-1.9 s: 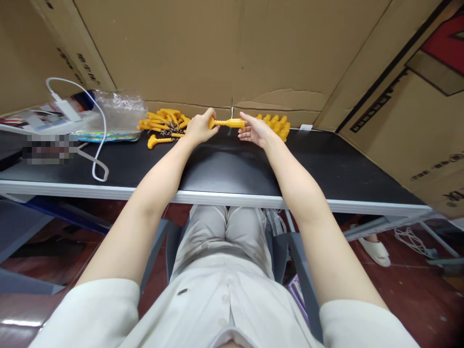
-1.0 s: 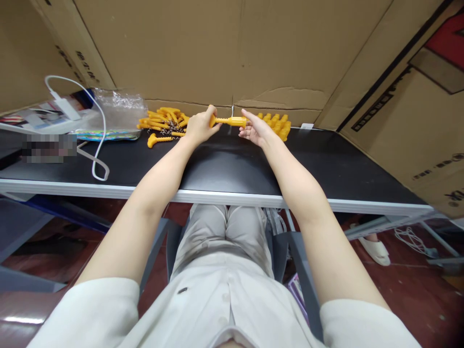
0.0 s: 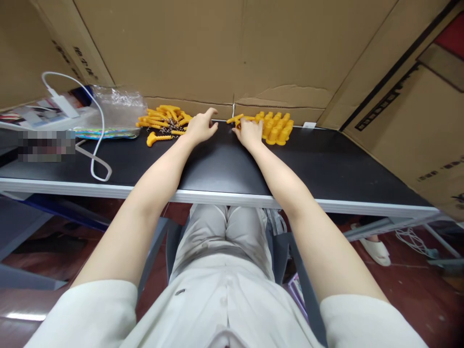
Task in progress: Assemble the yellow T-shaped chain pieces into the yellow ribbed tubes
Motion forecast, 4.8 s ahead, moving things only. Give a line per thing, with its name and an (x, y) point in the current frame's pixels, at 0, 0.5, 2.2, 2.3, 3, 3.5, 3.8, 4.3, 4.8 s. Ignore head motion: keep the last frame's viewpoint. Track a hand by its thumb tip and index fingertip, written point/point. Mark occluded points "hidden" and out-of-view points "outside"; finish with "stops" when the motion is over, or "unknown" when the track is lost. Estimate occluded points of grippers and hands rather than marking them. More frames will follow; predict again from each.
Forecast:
yellow T-shaped chain piece: (157, 138) (157, 138) (187, 133) (187, 135) (207, 136) (205, 136) (215, 136) (214, 126) (213, 121)
yellow ribbed tube: hidden hidden (247, 139) (243, 138) (238, 133) (238, 135) (239, 135) (235, 126) (233, 121)
left hand: (215, 125)/(217, 113) (215, 126)/(218, 119) (213, 119)/(201, 109) (211, 112)/(203, 102) (209, 137)/(209, 138) (202, 141)/(202, 136) (207, 142)/(213, 135) (211, 132)/(212, 126) (208, 128)/(210, 116)
right hand: (234, 129)/(240, 122) (236, 133)/(234, 124) (246, 131)/(248, 128) (241, 131)/(243, 128) (234, 142)/(236, 136) (243, 138)/(237, 132) (244, 136)/(237, 131) (234, 131)/(229, 121) (231, 127)/(235, 117)

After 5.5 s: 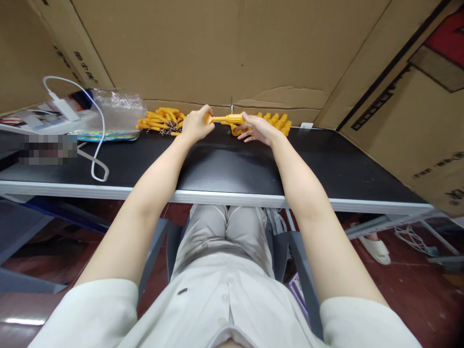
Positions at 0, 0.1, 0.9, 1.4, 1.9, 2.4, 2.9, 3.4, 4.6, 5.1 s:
yellow T-shaped chain piece: (216, 119) (216, 119) (216, 117) (215, 115) (216, 115) (214, 115) (214, 115) (215, 116) (222, 108) hidden
yellow tube with T-handle fitted: (236, 130) (236, 130) (236, 130) (236, 130) (236, 130) (236, 130) (236, 130) (236, 130) (236, 130) (224, 125)
left hand: (211, 125)/(213, 115) (211, 125)/(213, 113) (215, 122)/(216, 111) (214, 122)/(213, 111) (216, 122)/(215, 110) (214, 122)/(213, 109) (215, 121)/(215, 106) (216, 122)/(215, 110) (208, 127)/(208, 101) (204, 127)/(203, 116)
right hand: (235, 109)/(235, 123) (233, 114)/(237, 116) (248, 97)/(242, 130) (234, 110)/(237, 112) (239, 93)/(236, 119) (237, 101)/(233, 110) (235, 106)/(237, 111) (239, 91)/(240, 116) (235, 104)/(239, 109) (226, 133)/(226, 127)

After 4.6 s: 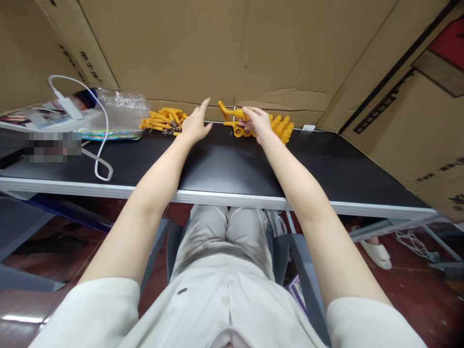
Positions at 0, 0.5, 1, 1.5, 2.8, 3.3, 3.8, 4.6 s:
yellow ribbed tube: (242, 114) (243, 126) (247, 128) (244, 126) (247, 131) stops
yellow T-shaped chain piece: hidden hidden hidden hidden (196, 113) (213, 103) (217, 107) (226, 124)
yellow ribbed tube: hidden hidden hidden hidden (245, 142) (240, 132) (241, 129) (242, 125)
yellow tube with T-handle fitted: (238, 130) (227, 126) (226, 124) (224, 125) (228, 129) stops
left hand: (211, 128)/(211, 102) (207, 128)/(206, 117) (208, 129)/(207, 120) (212, 133)/(214, 128) (199, 120)/(197, 116) (215, 108)/(217, 105) (223, 114)/(221, 111) (222, 131)/(225, 119)
right hand: (238, 105)/(241, 111) (228, 134)/(228, 128) (229, 130)/(228, 126) (223, 133)/(224, 117) (243, 140)/(245, 133) (240, 139)/(237, 131) (242, 137)/(239, 128) (245, 132)/(237, 117)

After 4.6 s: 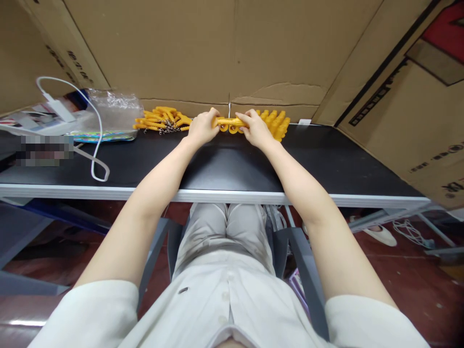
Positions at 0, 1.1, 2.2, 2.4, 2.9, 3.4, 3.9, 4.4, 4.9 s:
right hand: (240, 129)/(233, 114) (236, 105)/(241, 122) (240, 101)/(243, 121) (244, 99)/(243, 124) (234, 113)/(242, 120) (243, 98)/(242, 124) (236, 108)/(243, 118) (239, 99)/(244, 120) (244, 94)/(242, 117)

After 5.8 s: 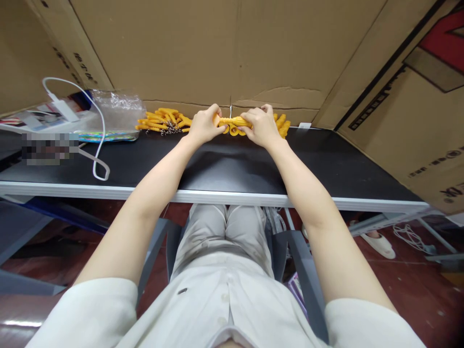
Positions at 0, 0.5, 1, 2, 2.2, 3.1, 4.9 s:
yellow T-shaped chain piece: (222, 121) (223, 117) (221, 122) (226, 118) (229, 113) (239, 104) hidden
yellow ribbed tube: (241, 122) (245, 122) (242, 122) (245, 123) (248, 122) (257, 110) (246, 129)
left hand: (223, 128)/(222, 117) (222, 126)/(223, 114) (221, 129)/(221, 117) (222, 127)/(225, 114) (224, 122)/(229, 109) (221, 127)/(222, 109) (214, 135)/(218, 129)
right hand: (238, 126)/(236, 122) (231, 125)/(238, 129) (237, 130)/(239, 120) (241, 132)/(243, 125) (245, 132)/(245, 125) (241, 109)/(248, 106) unknown

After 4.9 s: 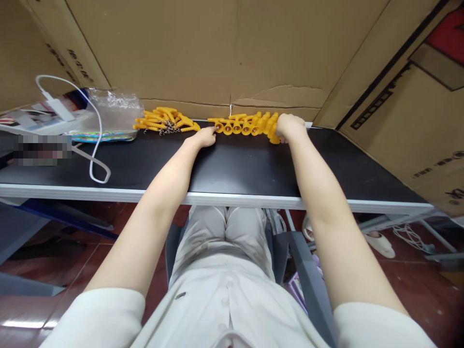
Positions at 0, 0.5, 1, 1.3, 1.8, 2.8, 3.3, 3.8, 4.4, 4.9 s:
yellow T-shaped chain piece: (192, 127) (192, 127) (197, 129) (197, 116) (210, 104) (226, 123) (228, 127) (227, 123) (226, 121) (221, 116)
yellow ribbed tube: hidden hidden (279, 140) (277, 141) (256, 130) (244, 130) (246, 126) (245, 126) (246, 122) (244, 121)
left hand: (214, 135)/(217, 129) (209, 134)/(215, 130) (198, 131)/(189, 126) (192, 126)/(193, 114) (207, 109)/(206, 110) (229, 115)/(222, 107) (224, 136)/(227, 128) (224, 132)/(227, 119) (224, 133)/(226, 117) (223, 129)/(225, 113)

